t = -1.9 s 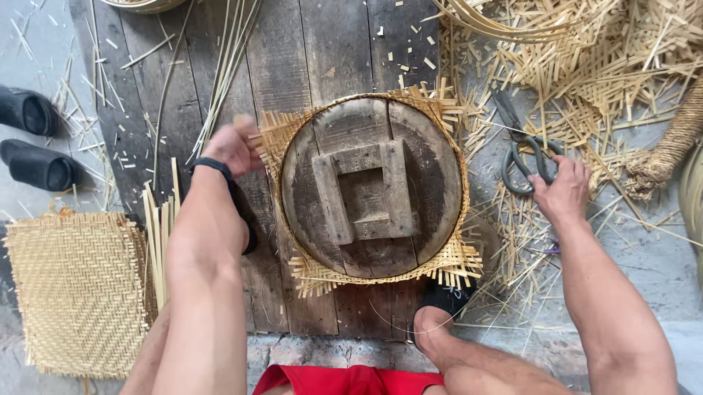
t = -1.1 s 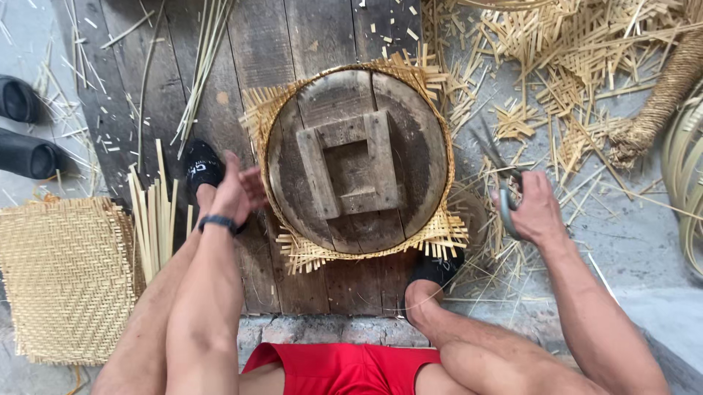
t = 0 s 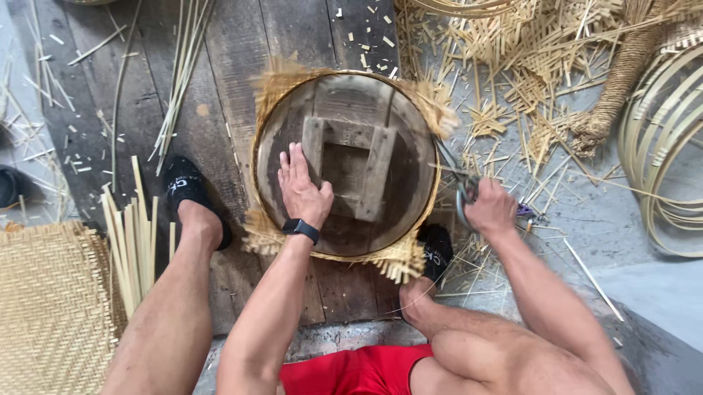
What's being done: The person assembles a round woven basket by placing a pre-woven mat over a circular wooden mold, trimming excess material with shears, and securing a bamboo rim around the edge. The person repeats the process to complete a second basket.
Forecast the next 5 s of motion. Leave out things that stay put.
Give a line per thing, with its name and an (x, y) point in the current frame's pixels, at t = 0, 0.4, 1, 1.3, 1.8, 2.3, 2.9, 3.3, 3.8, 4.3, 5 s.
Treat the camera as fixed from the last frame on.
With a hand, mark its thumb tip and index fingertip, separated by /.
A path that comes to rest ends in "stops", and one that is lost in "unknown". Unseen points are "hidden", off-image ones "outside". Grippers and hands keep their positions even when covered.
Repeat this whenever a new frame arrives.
large metal shears: (461, 179) (463, 167) (437, 113) (451, 132) (445, 135) (451, 139) (460, 148) (453, 128) (445, 119) (444, 124) (447, 120)
left hand: (325, 183)/(294, 144) (324, 179)/(304, 135) (322, 180)/(302, 137) (316, 175)/(307, 127) (335, 191)/(276, 181) (329, 183)/(277, 163) (324, 185)/(285, 144) (327, 183)/(291, 140) (323, 183)/(296, 131) (327, 182)/(311, 126) (322, 174)/(319, 119)
right hand: (463, 186)/(477, 189) (470, 170)/(480, 176) (442, 131)/(472, 120) (455, 145)/(478, 151) (467, 135)/(473, 144) (462, 147)/(473, 145) (471, 144)/(479, 154) (477, 129)/(476, 139) (474, 123)/(470, 127) (472, 138)/(473, 144) (469, 132)/(472, 131)

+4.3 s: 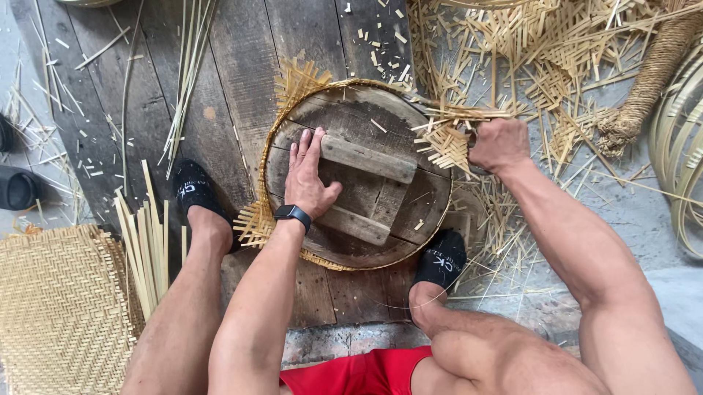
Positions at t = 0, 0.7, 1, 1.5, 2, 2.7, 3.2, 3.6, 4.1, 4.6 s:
round wooden mold with handle: (358, 177) (352, 176) (353, 175) (350, 173) (351, 171) (351, 179) (342, 180) (345, 178) stops
round woven bamboo basket: (357, 177) (352, 176) (353, 175) (349, 173) (350, 171) (349, 179) (342, 180) (345, 178) stops
large metal shears: (459, 121) (463, 116) (439, 105) (445, 109) (427, 91) (439, 106) (437, 111) (428, 107) (415, 88) (444, 112)
left hand: (336, 183)/(319, 127) (331, 175)/(327, 119) (341, 204)/(282, 192) (331, 194)/(280, 160) (330, 193)/(281, 158) (325, 191)/(295, 142) (321, 189)/(309, 130) (330, 198)/(270, 199) (326, 202)/(268, 193) (325, 189)/(278, 152)
right hand: (489, 134)/(490, 141) (486, 129)/(489, 127) (472, 115)/(468, 105) (475, 124)/(475, 118) (457, 88)/(454, 84) (473, 119)/(473, 117) (464, 112)/(469, 115) (472, 132)/(467, 119) (436, 88)/(441, 89) (454, 126)/(473, 115)

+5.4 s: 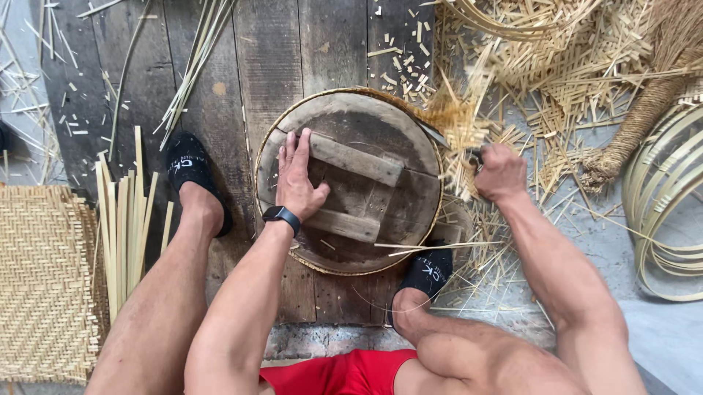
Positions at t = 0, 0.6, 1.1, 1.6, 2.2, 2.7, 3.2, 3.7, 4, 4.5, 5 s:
round wooden mold with handle: (348, 182) (350, 184) (350, 192) (352, 192) (351, 193) (350, 199) (350, 199) (350, 199) (342, 198) (343, 193) (348, 187)
round woven bamboo basket: (348, 182) (350, 184) (350, 192) (352, 192) (350, 193) (349, 196) (347, 201) (348, 201) (339, 198) (341, 193) (349, 187)
large metal shears: (459, 151) (426, 119) (444, 144) (428, 129) (432, 104) (532, 167) (506, 168) stops
left hand: (324, 185)/(303, 129) (325, 187)/(305, 130) (329, 187)/(331, 129) (329, 188)/(331, 128) (328, 189)/(329, 129) (330, 179)/(327, 133) (403, 132)/(394, 127) (399, 135)/(384, 130) (314, 107)/(308, 113) (282, 115)/(276, 123) (263, 147)/(258, 155)
right hand: (478, 150)/(482, 155) (453, 119)/(460, 120) (464, 156)/(473, 155) (441, 141)/(453, 135) (440, 111)/(457, 122) (504, 179)/(529, 186) (419, 206)/(420, 204) (418, 209)/(426, 206) (441, 256)/(440, 232) (459, 238)/(458, 236) (435, 213)/(436, 206)

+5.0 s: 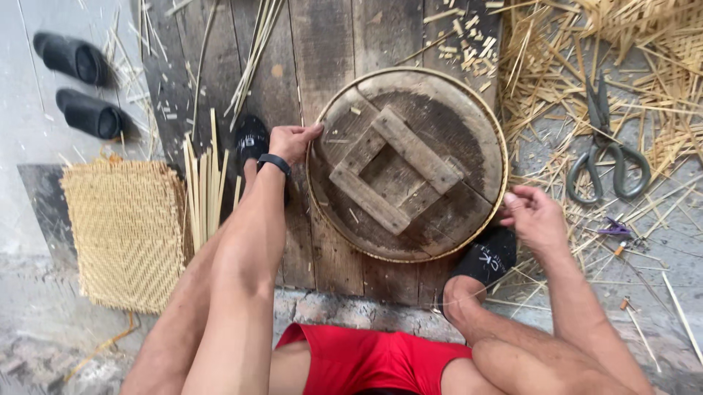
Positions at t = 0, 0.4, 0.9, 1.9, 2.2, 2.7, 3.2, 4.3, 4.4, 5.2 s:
round wooden mold with handle: (405, 166) (408, 157) (413, 133) (406, 133) (409, 143) (394, 179) (702, 91) outside stops
round woven bamboo basket: (405, 166) (410, 156) (414, 133) (422, 124) (425, 139) (431, 148) (366, 131) (375, 123) stops
small purple clip: (615, 228) (615, 228) (615, 228) (615, 228) (615, 228) (615, 228) (615, 228) (615, 228) (615, 228) (682, 249)
left hand: (321, 124)/(318, 133) (319, 187)/(323, 192) (381, 227)/(374, 222) (337, 181)/(344, 183) (312, 118)/(333, 125) (309, 127)/(330, 143) (285, 185)/(303, 167) (325, 162)/(309, 145) (420, 143)/(409, 110) (78, 124)/(77, 104)
right hand: (506, 197)/(508, 189) (493, 203)/(489, 204) (498, 196)/(502, 193) (379, 190)/(384, 148) (391, 189)/(394, 156) (433, 212)/(432, 177) (650, 133)/outside unknown

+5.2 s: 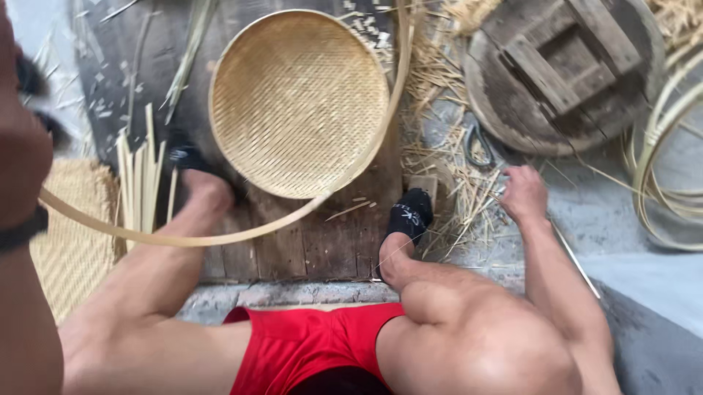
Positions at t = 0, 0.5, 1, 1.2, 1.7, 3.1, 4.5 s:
round woven bamboo basket: (299, 104) (299, 104) (299, 104) (299, 104) (300, 98) (313, 109) (319, 129)
bamboo rim hoop: (220, 82) (285, 97) (315, 111) (315, 112) (314, 111) (323, 124) (321, 131)
small purple clip: (533, 176) (561, 166) (404, 62) (412, 82) (405, 87) (244, 67) (244, 67)
left hand: (10, 71)/(11, 51) (165, 12)/(171, 11) (246, 64)/(246, 57) (252, 65)/(249, 57) (254, 53)/(253, 41) (274, 54)/(274, 50) (292, 207)/(279, 203)
right hand: (507, 178)/(504, 168) (572, 144)/(551, 144) (393, 67)/(396, 55) (399, 86)/(403, 78) (392, 86)/(399, 71) (298, 157)/(291, 132) (352, 206)/(353, 201)

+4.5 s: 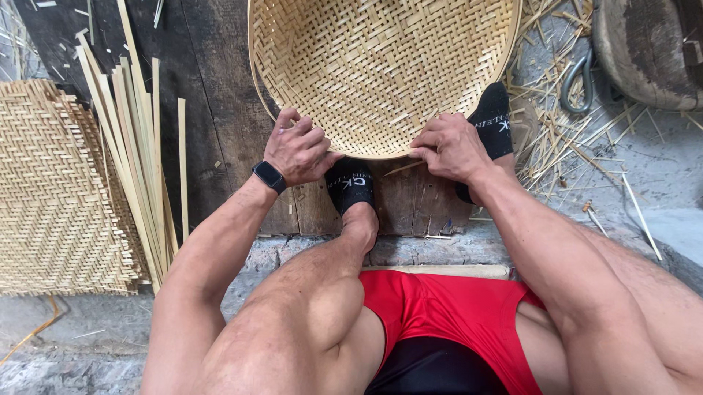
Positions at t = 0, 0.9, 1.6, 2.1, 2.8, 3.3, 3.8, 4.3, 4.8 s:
round woven bamboo basket: (382, 46) (388, 47) (389, 51) (389, 57) (393, 33) (392, 20) (393, 21) (394, 25) (390, 34)
bamboo rim hoop: (382, 48) (388, 49) (389, 53) (389, 58) (393, 33) (393, 24) (394, 24) (395, 28) (391, 36)
left hand: (339, 154)/(320, 148) (340, 154)/(320, 144) (338, 148)/(326, 138) (339, 149)/(329, 140) (328, 154)/(302, 129) (331, 159)/(308, 137) stops
right hand: (414, 155)/(414, 148) (398, 164)/(395, 152) (405, 157)/(406, 150) (405, 152)/(409, 142) (410, 131)/(413, 112) outside outside outside outside

